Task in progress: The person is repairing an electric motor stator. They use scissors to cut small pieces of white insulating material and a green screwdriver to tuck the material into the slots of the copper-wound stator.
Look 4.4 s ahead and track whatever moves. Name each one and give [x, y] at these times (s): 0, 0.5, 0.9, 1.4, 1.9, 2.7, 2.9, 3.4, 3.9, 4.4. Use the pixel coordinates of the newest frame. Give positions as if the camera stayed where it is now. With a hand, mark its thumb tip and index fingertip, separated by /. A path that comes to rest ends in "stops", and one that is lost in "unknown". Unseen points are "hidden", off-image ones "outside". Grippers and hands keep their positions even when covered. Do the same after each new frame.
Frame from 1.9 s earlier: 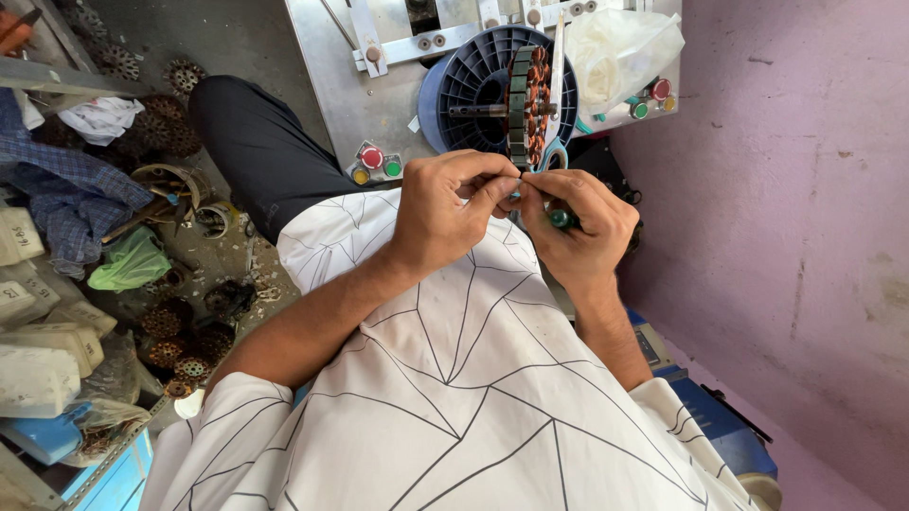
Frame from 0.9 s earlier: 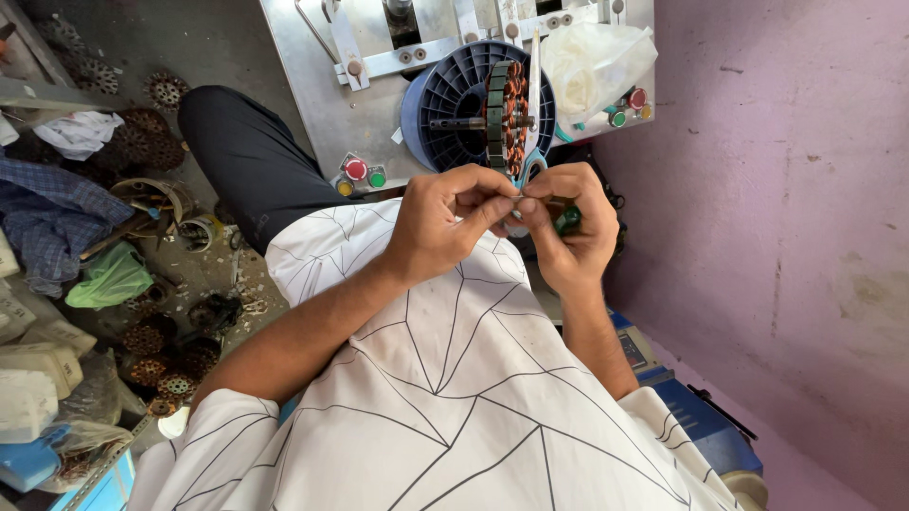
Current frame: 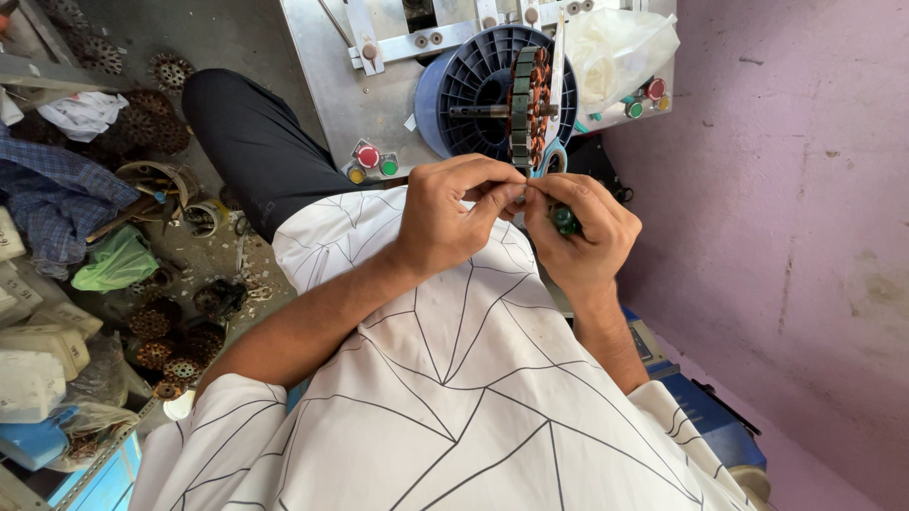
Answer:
green-handled screwdriver: [562, 219] [585, 196] [577, 191] [577, 192] [561, 191] [539, 173] [566, 143] [588, 128] [581, 119] [581, 115]
copper-wound motor stator: [528, 109] [528, 109] [528, 109] [528, 109] [520, 131] [516, 140] [515, 142] [514, 137] stops
small white insulation piece: [527, 183] [531, 167] [525, 166] [527, 163] [534, 141] [527, 139] [527, 142] [530, 145] [522, 146] hidden
left hand: [516, 185]/[518, 180] [523, 183]/[523, 147] [518, 180]/[516, 157] [524, 176]/[524, 153] [498, 153]/[548, 114] [510, 150]/[537, 123] [508, 151]/[540, 123] [500, 169]/[536, 107] [494, 172]/[535, 103] [497, 171]/[536, 99]
right hand: [532, 187]/[539, 179] [532, 180]/[544, 158] [524, 182]/[538, 158] [528, 170]/[540, 158] [536, 152]/[545, 142] [529, 155]/[534, 139] [531, 150]/[537, 132] [535, 142]/[542, 129] [527, 141]/[537, 130] [526, 140]/[535, 127]

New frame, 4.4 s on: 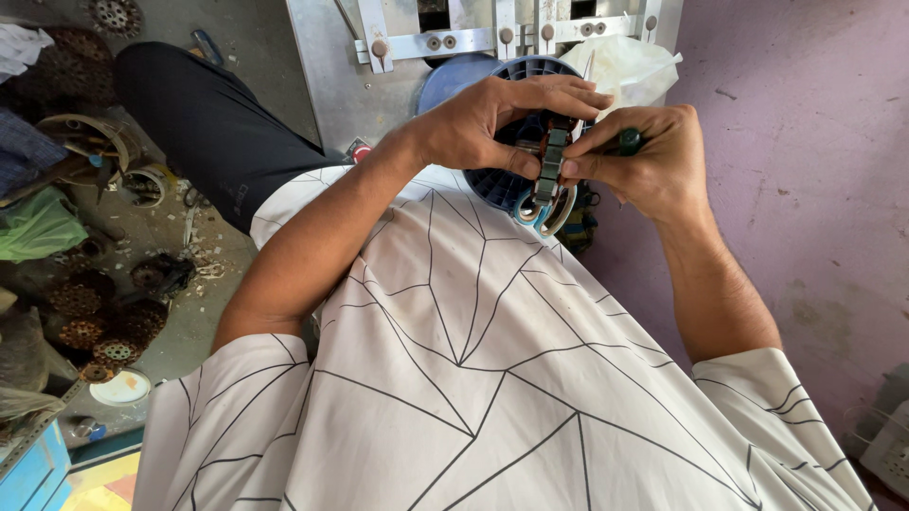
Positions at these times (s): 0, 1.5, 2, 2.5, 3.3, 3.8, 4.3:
green-handled screwdriver: [623, 143] [636, 243] [634, 184] [668, 181] [690, 141] hidden hidden
copper-wound motor stator: [554, 153] [567, 150] [562, 159] [556, 163] [564, 152] [568, 158] [561, 172]
left hand: [535, 189]/[588, 124] [554, 188]/[590, 118] [548, 180]/[580, 144] [548, 169]/[577, 146] [542, 157]/[575, 91] [546, 149]/[578, 86] [524, 150]/[537, 132]
right hand: [565, 160]/[576, 149] [599, 204]/[670, 244] [603, 178]/[673, 195] [628, 160]/[708, 178] [682, 124]/[673, 112] [590, 113]/[586, 101] unknown

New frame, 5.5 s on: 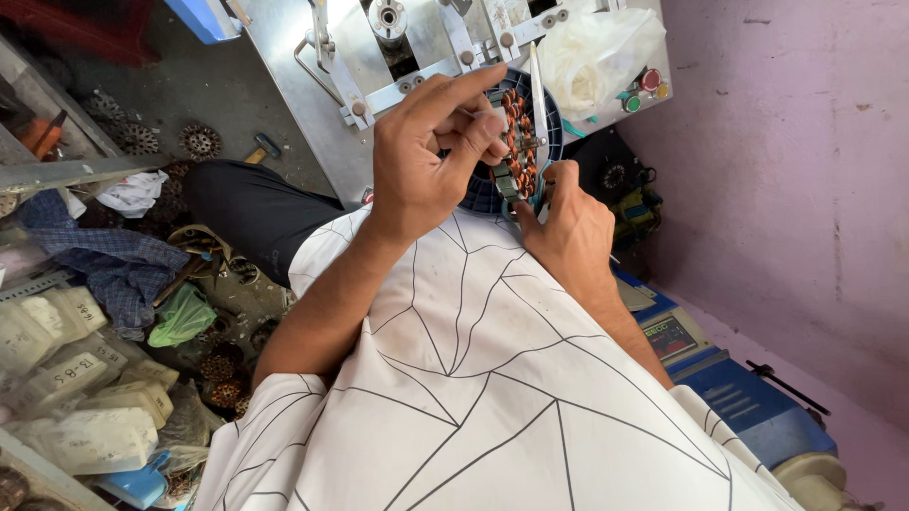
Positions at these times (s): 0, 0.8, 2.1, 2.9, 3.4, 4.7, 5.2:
green-handled screwdriver: hidden [585, 255] [581, 256] [576, 242] [573, 232] [562, 214] [570, 214]
blue-handled scissors: [541, 142] [547, 202] [537, 205] [543, 145] [530, 135] stops
small white insulation piece: hidden [488, 99] [480, 87] [495, 126] [510, 205] [506, 183] [519, 188]
left hand: [492, 118]/[499, 87] [483, 102]/[482, 84] [474, 97]/[475, 82] [485, 129]/[487, 120] [501, 206]/[500, 198] [495, 178]/[494, 172] [515, 203]/[516, 189]
right hand: [520, 211]/[552, 181] [529, 272]/[539, 234] [518, 271]/[538, 245] [536, 197]/[560, 168] [520, 210]/[526, 197] [507, 189]/[522, 177] [522, 189]/[522, 177]

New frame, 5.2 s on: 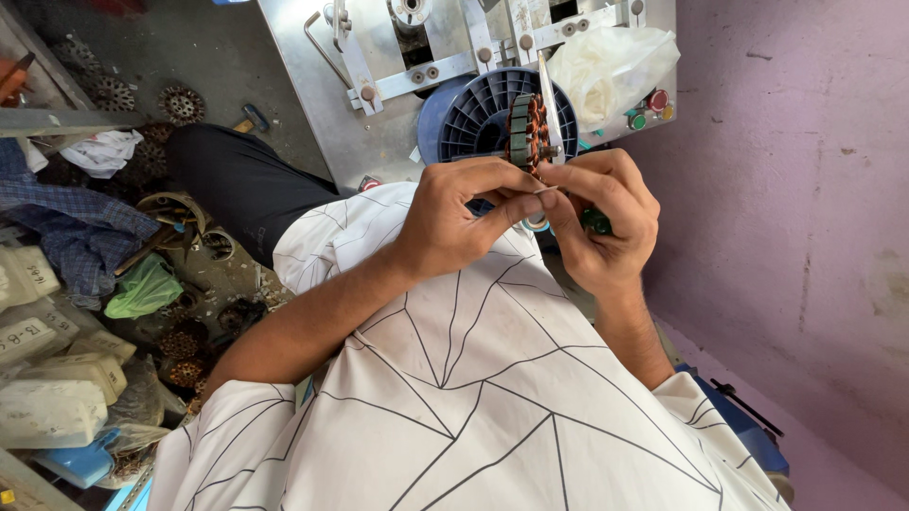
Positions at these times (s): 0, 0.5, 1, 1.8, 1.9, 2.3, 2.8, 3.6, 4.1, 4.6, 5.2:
green-handled screwdriver: [594, 220] [597, 232] [579, 232] [591, 213] [586, 210] [566, 214] [576, 189] [591, 151] [593, 145] [597, 141] [574, 155]
copper-wound motor stator: [527, 136] [527, 136] [527, 136] [519, 152] [520, 155] [517, 155] [513, 154] stops
small white insulation piece: [545, 189] [533, 189] [532, 187] [536, 164] [535, 162] [527, 159] [514, 155] [529, 147] hidden hidden [523, 151]
left hand: [541, 203]/[542, 189] [525, 194]/[528, 177] [527, 191]/[525, 179] [505, 174]/[541, 122] [505, 173]/[544, 127] [517, 183]/[538, 143] [514, 157]/[534, 135] [509, 181]/[535, 128] [511, 186]/[534, 131] [510, 180]/[532, 127] [507, 178]/[528, 125]
right hand: [546, 190]/[550, 178] [538, 194]/[546, 183] [540, 187]/[547, 183] [547, 173]/[558, 163] [546, 172]/[557, 162] [541, 167]/[542, 157] [532, 163]/[530, 157] [544, 155]/[551, 139] [544, 156]/[552, 141] [536, 153]/[541, 139] [548, 157]/[550, 141]

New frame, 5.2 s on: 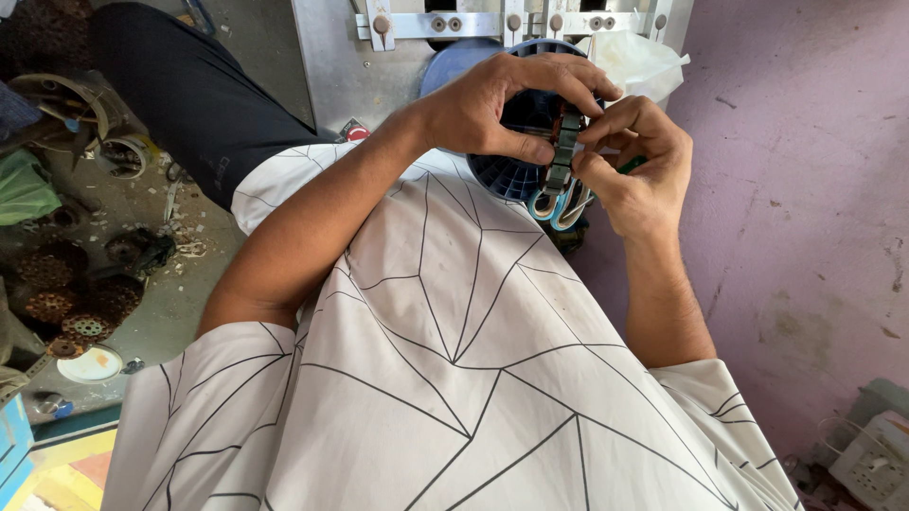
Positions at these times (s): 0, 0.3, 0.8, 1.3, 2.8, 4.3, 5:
green-handled screwdriver: [614, 160] [635, 156] [674, 147] [663, 143] [683, 161] [643, 165] [647, 153]
right hand: [585, 157]/[595, 141] [585, 153]/[593, 140] [683, 139]/[723, 104] [665, 144]/[708, 112] [627, 145]/[747, 155] [587, 152]/[590, 146] [589, 156]/[595, 147]

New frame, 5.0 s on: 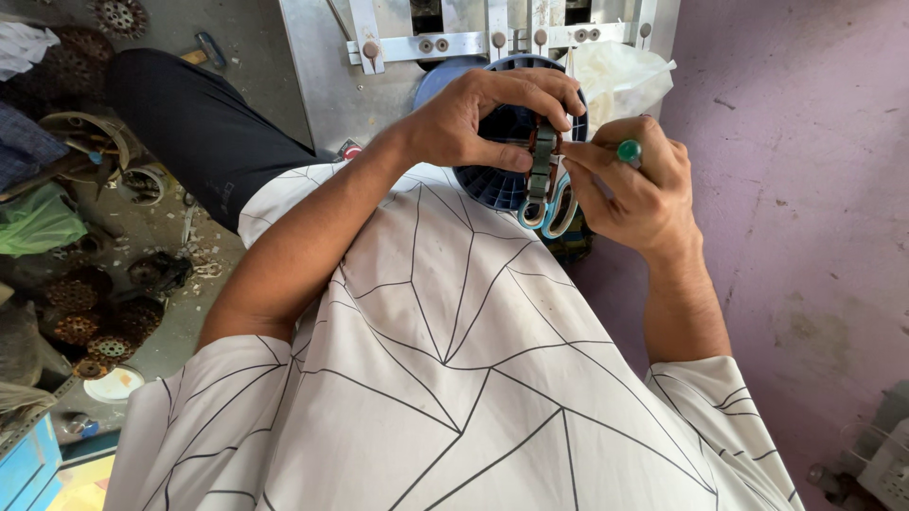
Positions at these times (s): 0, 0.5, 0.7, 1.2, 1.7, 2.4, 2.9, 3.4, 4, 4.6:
green-handled screwdriver: [625, 150] [599, 129] [792, 79] [624, 123] hidden hidden [623, 111] [628, 192] [603, 204] hidden
blue-handled scissors: [558, 196] [558, 196] [558, 196] [558, 196] [558, 196] [558, 196] [558, 196] [558, 196] [558, 196] [574, 163]
small white insulation piece: hidden hidden hidden hidden hidden hidden hidden [559, 176] [540, 156] [517, 146]
left hand: [530, 175]/[559, 136] [534, 174]/[563, 134] [534, 174]/[563, 139] [541, 191]/[576, 145] [357, 422]/[380, 395] [270, 245]/[279, 287] [331, 342]/[323, 369] [457, 206]/[435, 167] [538, 164]/[528, 163] [533, 164]/[515, 137]
right hand: [570, 156]/[573, 147] [575, 154]/[575, 148] [716, 105]/[719, 113] [614, 118]/[610, 111] [601, 110]/[600, 104] [592, 103]/[593, 103] [608, 95]/[610, 89] [582, 163]/[594, 163] [561, 199]/[578, 191] [548, 210]/[576, 196]

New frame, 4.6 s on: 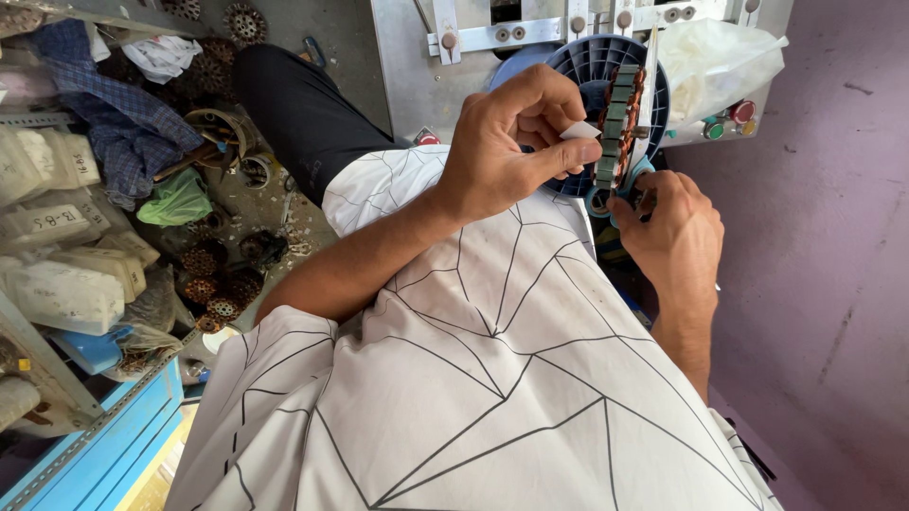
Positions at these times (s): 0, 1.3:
blue-handled scissors: [639, 149] [627, 205]
small white insulation piece: [579, 131] [640, 67]
left hand: [594, 149]/[577, 122] [638, 75]/[640, 56]
right hand: [613, 203]/[647, 189] [586, 265]/[602, 232]

